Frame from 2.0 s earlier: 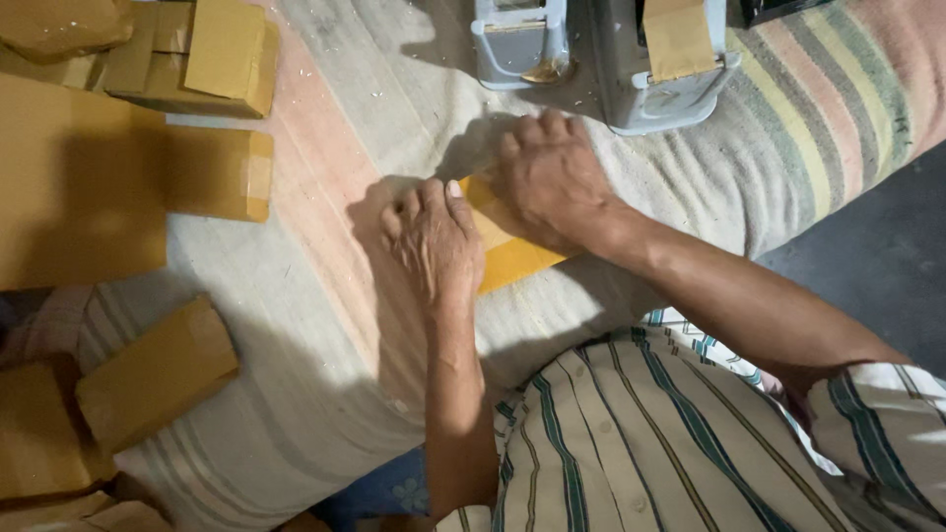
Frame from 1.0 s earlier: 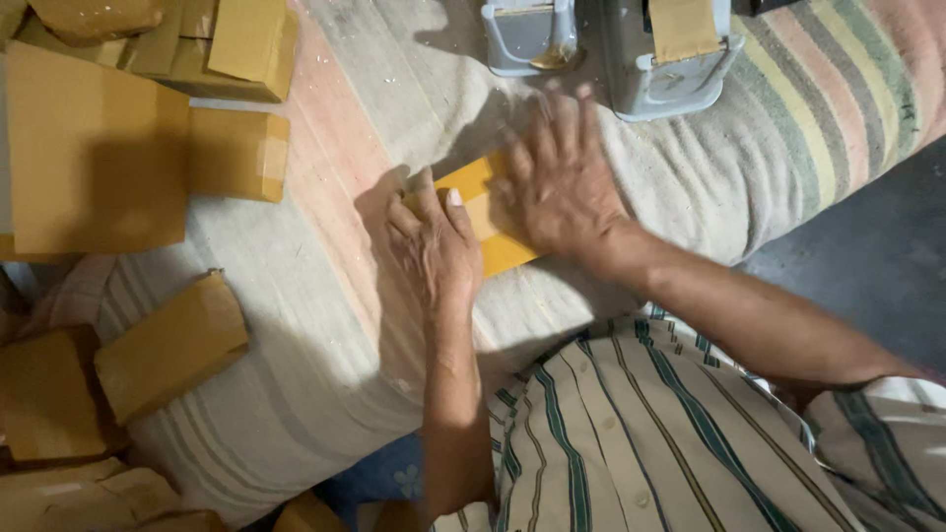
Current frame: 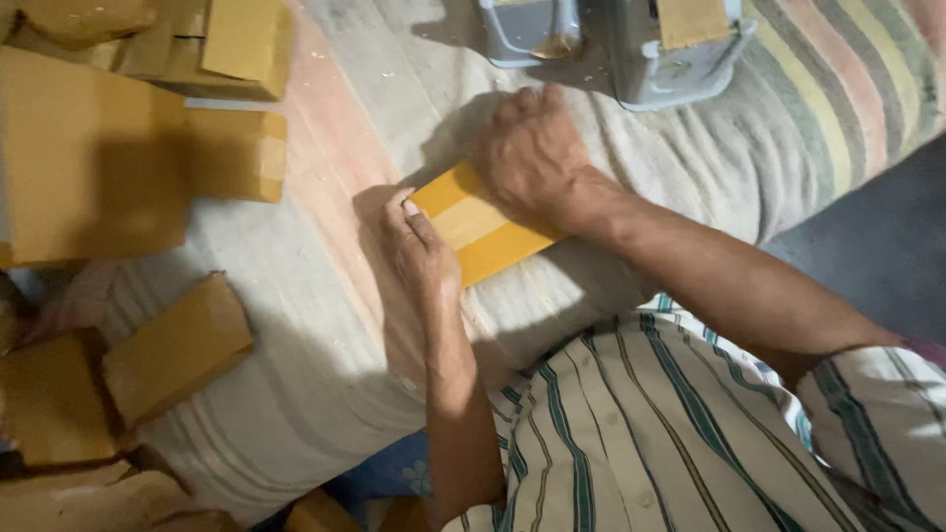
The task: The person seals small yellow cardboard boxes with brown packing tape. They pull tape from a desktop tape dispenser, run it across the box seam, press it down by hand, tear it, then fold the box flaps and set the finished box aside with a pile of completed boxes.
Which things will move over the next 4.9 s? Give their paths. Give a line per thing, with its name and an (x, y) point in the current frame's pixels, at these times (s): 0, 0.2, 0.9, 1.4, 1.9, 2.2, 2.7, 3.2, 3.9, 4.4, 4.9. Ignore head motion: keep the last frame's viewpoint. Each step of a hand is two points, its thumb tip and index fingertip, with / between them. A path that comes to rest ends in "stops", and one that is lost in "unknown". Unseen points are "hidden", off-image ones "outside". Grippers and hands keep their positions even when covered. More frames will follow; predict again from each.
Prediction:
small yellow taped cardboard box: (506, 202) (508, 197) (504, 200) (507, 196) (500, 196) (504, 195) (499, 187) (531, 216) (538, 223) (530, 214) (550, 201)
left hand: (408, 205)/(409, 191) (407, 207)/(406, 193) (407, 208)/(408, 194) (404, 205)/(407, 192) (538, 252)/(498, 187) (506, 271)/(454, 215) (500, 257)/(447, 222) (405, 226)/(400, 192) (374, 350)/(361, 283) (473, 229)/(439, 184) (522, 191)/(466, 154)
right hand: (480, 170)/(492, 132) (410, 208)/(427, 194) (529, 146)/(553, 111) (491, 237)/(482, 168) (520, 260)/(501, 163) (570, 247)/(531, 144) (573, 237)/(553, 160) (546, 168)/(571, 83) (372, 349)/(347, 253) (508, 174)/(512, 100) (572, 180)/(577, 116)

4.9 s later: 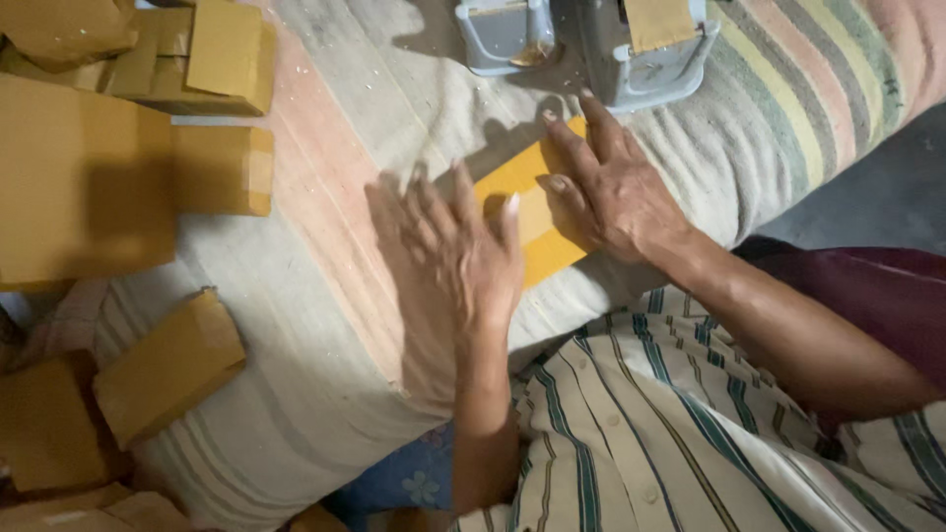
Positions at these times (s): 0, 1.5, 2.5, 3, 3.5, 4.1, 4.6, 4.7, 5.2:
small yellow taped cardboard box: (535, 205) (491, 198) (495, 191) (490, 195) (498, 199) (493, 208) (488, 196) (484, 194) (480, 191)
left hand: (507, 197)/(450, 162) (418, 168)/(362, 146) (431, 197)/(383, 175) (417, 207)/(375, 191) (408, 215)/(382, 195) (409, 213)/(389, 192) (418, 254)/(379, 203) (503, 279)/(433, 218) (487, 266)/(431, 217)
right hand: (555, 184)/(557, 121) (499, 155)/(497, 110) (432, 195)/(455, 140) (504, 140)/(527, 85) (371, 202)/(367, 128) (473, 147)/(494, 124) (532, 178)/(547, 104) (510, 270)/(510, 165) (547, 233)/(511, 138)

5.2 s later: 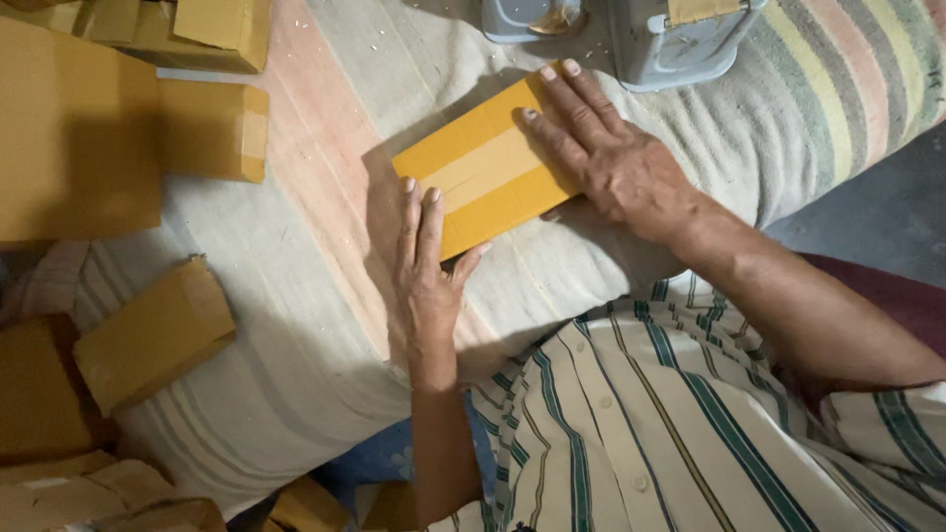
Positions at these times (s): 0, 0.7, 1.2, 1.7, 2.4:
small yellow taped cardboard box: (488, 166) (492, 155) (492, 151) (507, 151) (495, 159)
left hand: (491, 244)/(436, 190) (466, 242)/(434, 203) (469, 202)/(424, 165) (434, 170)/(402, 134) (403, 182)/(389, 148)
right hand: (555, 213)/(525, 109) (518, 214)/(513, 126) (501, 194)/(503, 121) (483, 157)/(472, 90) (539, 100)/(536, 54)

